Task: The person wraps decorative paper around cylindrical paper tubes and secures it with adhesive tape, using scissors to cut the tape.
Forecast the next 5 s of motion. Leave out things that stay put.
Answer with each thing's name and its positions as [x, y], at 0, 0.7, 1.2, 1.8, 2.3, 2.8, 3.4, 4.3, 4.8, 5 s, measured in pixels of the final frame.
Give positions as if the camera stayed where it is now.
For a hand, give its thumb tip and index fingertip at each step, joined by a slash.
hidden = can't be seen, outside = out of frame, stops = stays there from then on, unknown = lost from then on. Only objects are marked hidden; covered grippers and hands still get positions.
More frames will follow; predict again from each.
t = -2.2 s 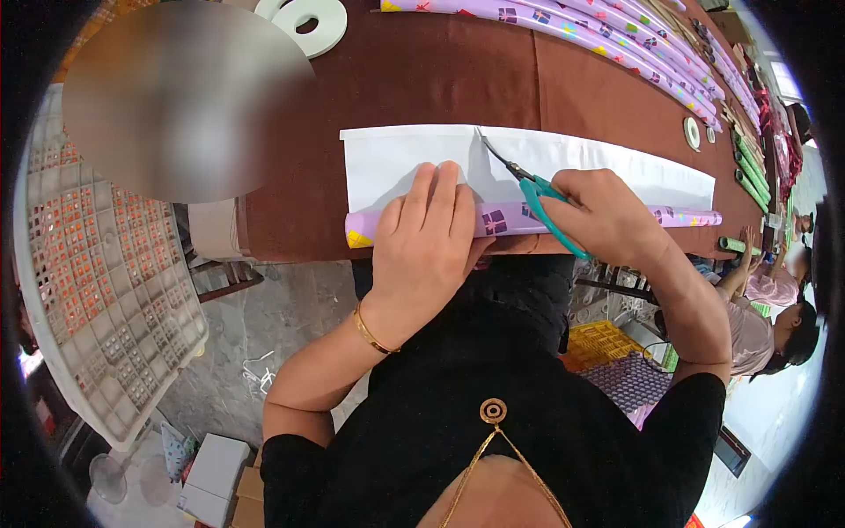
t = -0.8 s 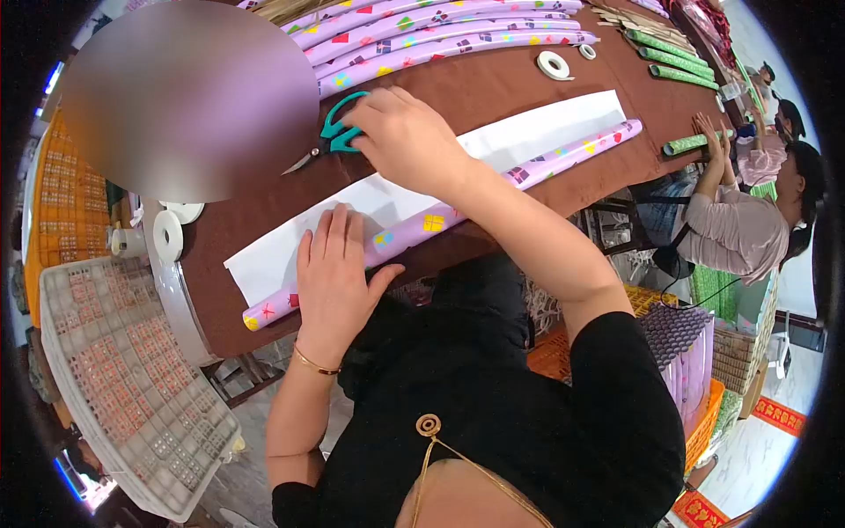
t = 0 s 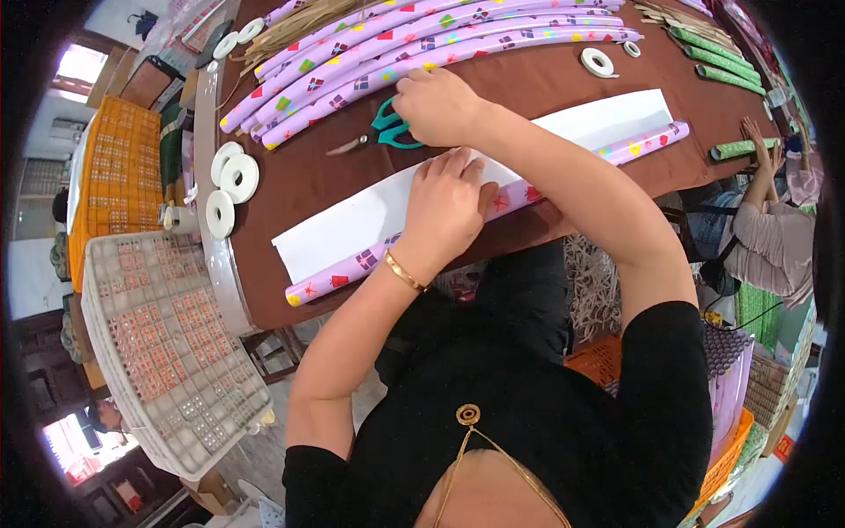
teal-handled scissors: [375, 135] [593, 168] [588, 194] [575, 192] [573, 190] [575, 187] [574, 185] [579, 175] [615, 161] [630, 165]
tube with purple gift-print paper: [494, 195] [507, 185] [511, 183] [515, 192] [514, 193] [514, 194] [515, 195] [515, 193] [529, 180] [533, 181]
left hand: [490, 189]/[479, 164] [493, 137]/[487, 123] [514, 153]/[515, 135] [516, 156]/[519, 145] [517, 158]/[520, 147] [520, 161]/[524, 150] [521, 162]/[526, 150] [521, 156]/[524, 148] [537, 134]/[525, 134] [546, 128]/[536, 128]
right hand: [414, 117]/[412, 108] [605, 198]/[615, 184] [578, 247]/[608, 206] [561, 245]/[596, 213] [560, 243]/[595, 211] [566, 234]/[597, 204] [568, 236]/[595, 201] [564, 214]/[588, 200] [597, 190]/[618, 186] [607, 193]/[629, 190]

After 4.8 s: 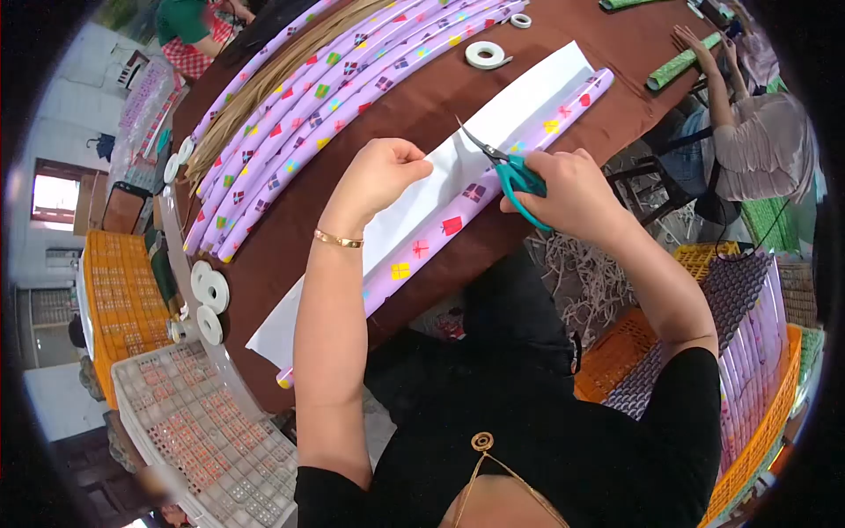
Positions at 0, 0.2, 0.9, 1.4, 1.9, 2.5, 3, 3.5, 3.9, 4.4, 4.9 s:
teal-handled scissors: [506, 165] [524, 160] [584, 118] [582, 114] [612, 83] [601, 44] [593, 29] stops
tube with purple gift-print paper: [442, 216] [448, 215] [465, 193] [475, 173] [480, 170] [481, 167] [475, 171] [473, 176] [474, 177] [466, 187] [478, 174]
left hand: [430, 168]/[422, 172] [439, 157]/[433, 160] [516, 92]/[514, 89] [520, 87]/[525, 87] [528, 78]/[525, 82] [520, 76]/[516, 83] stops
right hand: [511, 198]/[536, 182] [525, 196]/[552, 181] [584, 160]/[610, 132] [590, 156]/[610, 126] [615, 101]/[632, 92] [602, 38]/[614, 36] [574, 46]/[571, 46] [571, 45]/[573, 47] [567, 45]/[560, 37] [570, 43]/[565, 32] [586, 39]/[590, 35]

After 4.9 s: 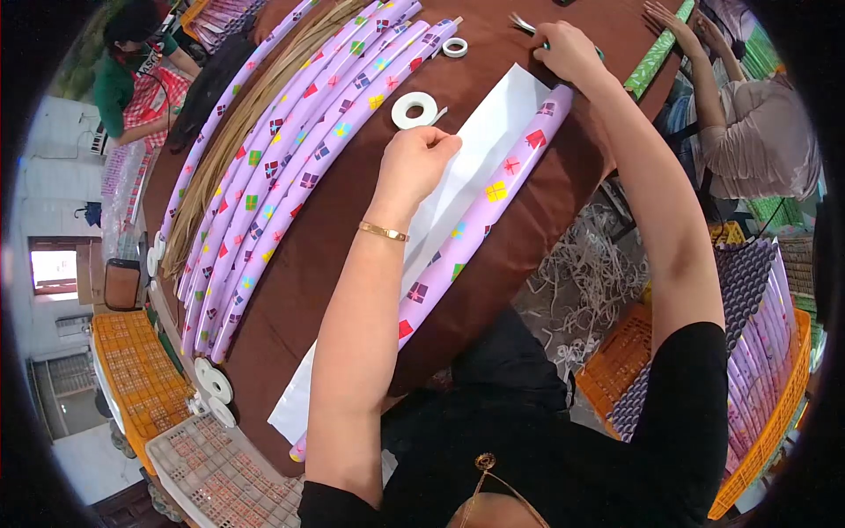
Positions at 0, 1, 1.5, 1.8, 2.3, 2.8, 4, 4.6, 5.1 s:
tube with purple gift-print paper: [424, 269] [432, 290] [345, 381] [343, 391] [332, 397] [325, 416] [315, 425] stops
left hand: [459, 144]/[452, 153] [458, 150]/[444, 150] [345, 425]/[308, 408] [349, 419]/[319, 412] [286, 436]/[262, 430] [281, 433]/[269, 425] [282, 436]/[281, 429] [272, 434]/[277, 429] [274, 433]/[277, 427]
right hand: [539, 50]/[543, 43] [514, 67]/[512, 58] [501, 35]/[489, 23] [281, 255]/[271, 249] [280, 412]/[269, 409] [279, 419]/[270, 420] [273, 430]/[267, 434] stops

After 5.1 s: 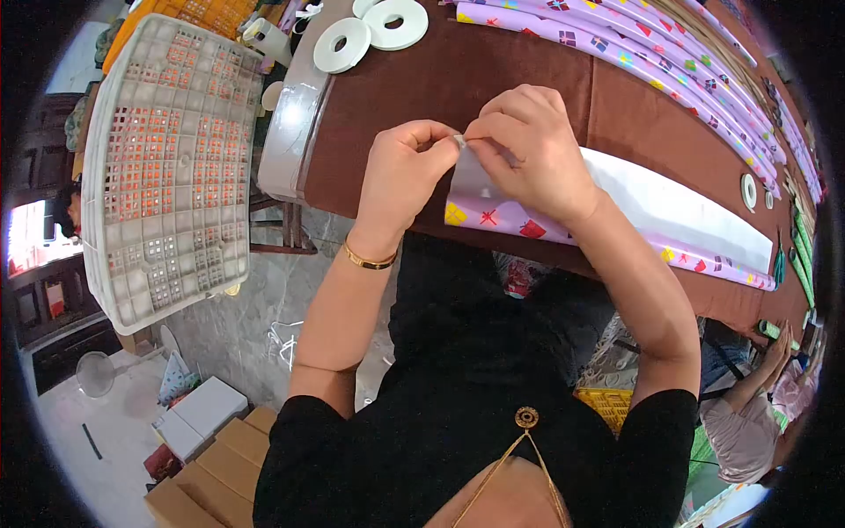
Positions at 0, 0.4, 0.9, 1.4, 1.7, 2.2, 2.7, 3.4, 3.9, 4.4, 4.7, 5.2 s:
tube with purple gift-print paper: [631, 232] [633, 233] [636, 233] [638, 234] [638, 233] [638, 232] [632, 232] [635, 228] [627, 223] [618, 235] [615, 231] [618, 217]
white tape backing strip: hidden hidden [500, 121] [499, 122] [498, 122] [498, 120] [569, 120] [608, 317] hidden hidden hidden hidden
left hand: [454, 143]/[462, 142] [455, 147]/[464, 141] [443, 137]/[444, 128] [433, 118]/[445, 117] [447, 124]/[458, 126] [453, 119]/[450, 116] [514, 198]/[512, 193] [585, 156]/[571, 134] [581, 152]/[588, 138] [573, 144]/[596, 107] [580, 144]/[602, 111] [601, 145]/[604, 118]
right hand: [483, 144]/[478, 136] [483, 141]/[484, 133] [516, 113]/[519, 113] [514, 113]/[519, 113] [514, 112]/[519, 113] [517, 113]/[520, 112] [604, 98]/[599, 97] [676, 184]/[672, 179] [635, 159]/[636, 150] [603, 166]/[610, 162] [605, 160]/[612, 158] [776, 226]/[771, 218]

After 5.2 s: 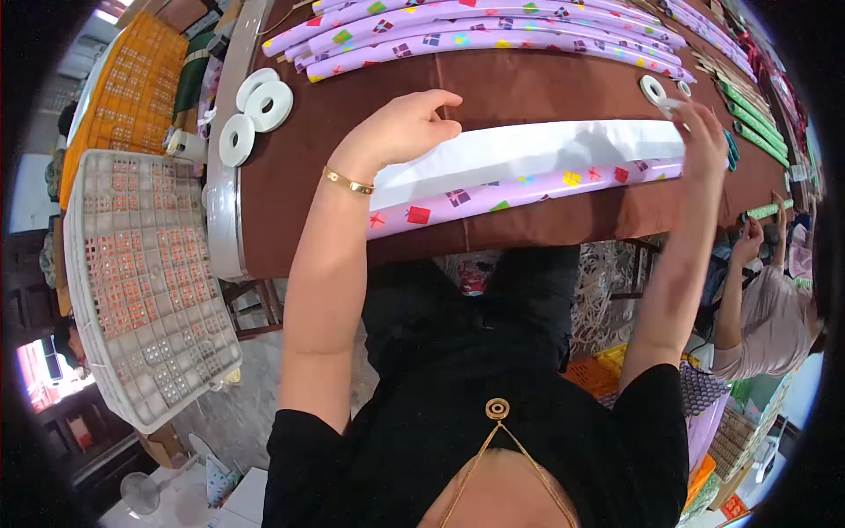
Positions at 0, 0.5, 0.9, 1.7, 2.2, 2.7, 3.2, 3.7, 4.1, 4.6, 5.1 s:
tube with purple gift-print paper: [504, 182] [519, 180] [522, 185] [523, 183] [541, 175] [572, 168] [576, 170] [578, 171] [579, 171] [578, 171] [587, 168]
white tape backing strip: hidden hidden hidden hidden hidden hidden hidden hidden hidden [665, 117] [755, 182]
left hand: [454, 129]/[455, 102] [521, 130]/[529, 101] [513, 134]/[531, 99] [522, 132]/[531, 101] [559, 124]/[555, 98] [614, 123]/[608, 103] stops
right hand: [686, 103]/[678, 100] [611, 139]/[608, 131] [538, 127]/[544, 122] [553, 117]/[555, 114] [768, 174]/[764, 169] [661, 143]/[662, 135] [629, 121]/[633, 119] [625, 128]/[629, 125] [623, 127]/[627, 126] [682, 111]/[680, 110] [795, 227]/[791, 219]

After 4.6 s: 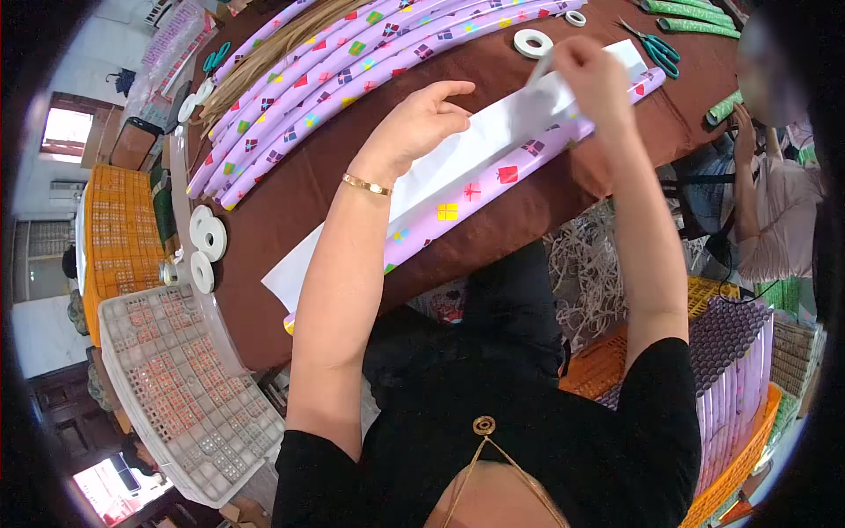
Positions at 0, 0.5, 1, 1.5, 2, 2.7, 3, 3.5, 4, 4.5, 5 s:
tube with purple gift-print paper: [457, 193] [467, 183] [469, 163] [447, 207] [439, 206] [413, 226] [382, 252] [403, 241] stops
white tape backing strip: [539, 71] [701, 77] [653, 70] [683, 77] [654, 193] hidden hidden hidden hidden hidden hidden
left hand: [471, 121]/[471, 91] [470, 121]/[470, 94] [509, 199]/[515, 152] [399, 273]/[405, 231] [407, 263]/[413, 219] [244, 291]/[225, 280] [227, 306]/[210, 306] [221, 316]/[221, 312] [215, 322]/[214, 318] [215, 317]/[218, 313] [215, 317]/[223, 316]
right hand: [553, 52]/[555, 51] [771, 107]/[762, 100] [716, 89]/[710, 87] [755, 77]/[750, 69] [683, 128]/[684, 134] [595, 73]/[605, 68] [601, 60]/[614, 66] [598, 66]/[601, 68] [596, 62]/[588, 77] [589, 76]/[586, 81] [591, 76]/[592, 84]

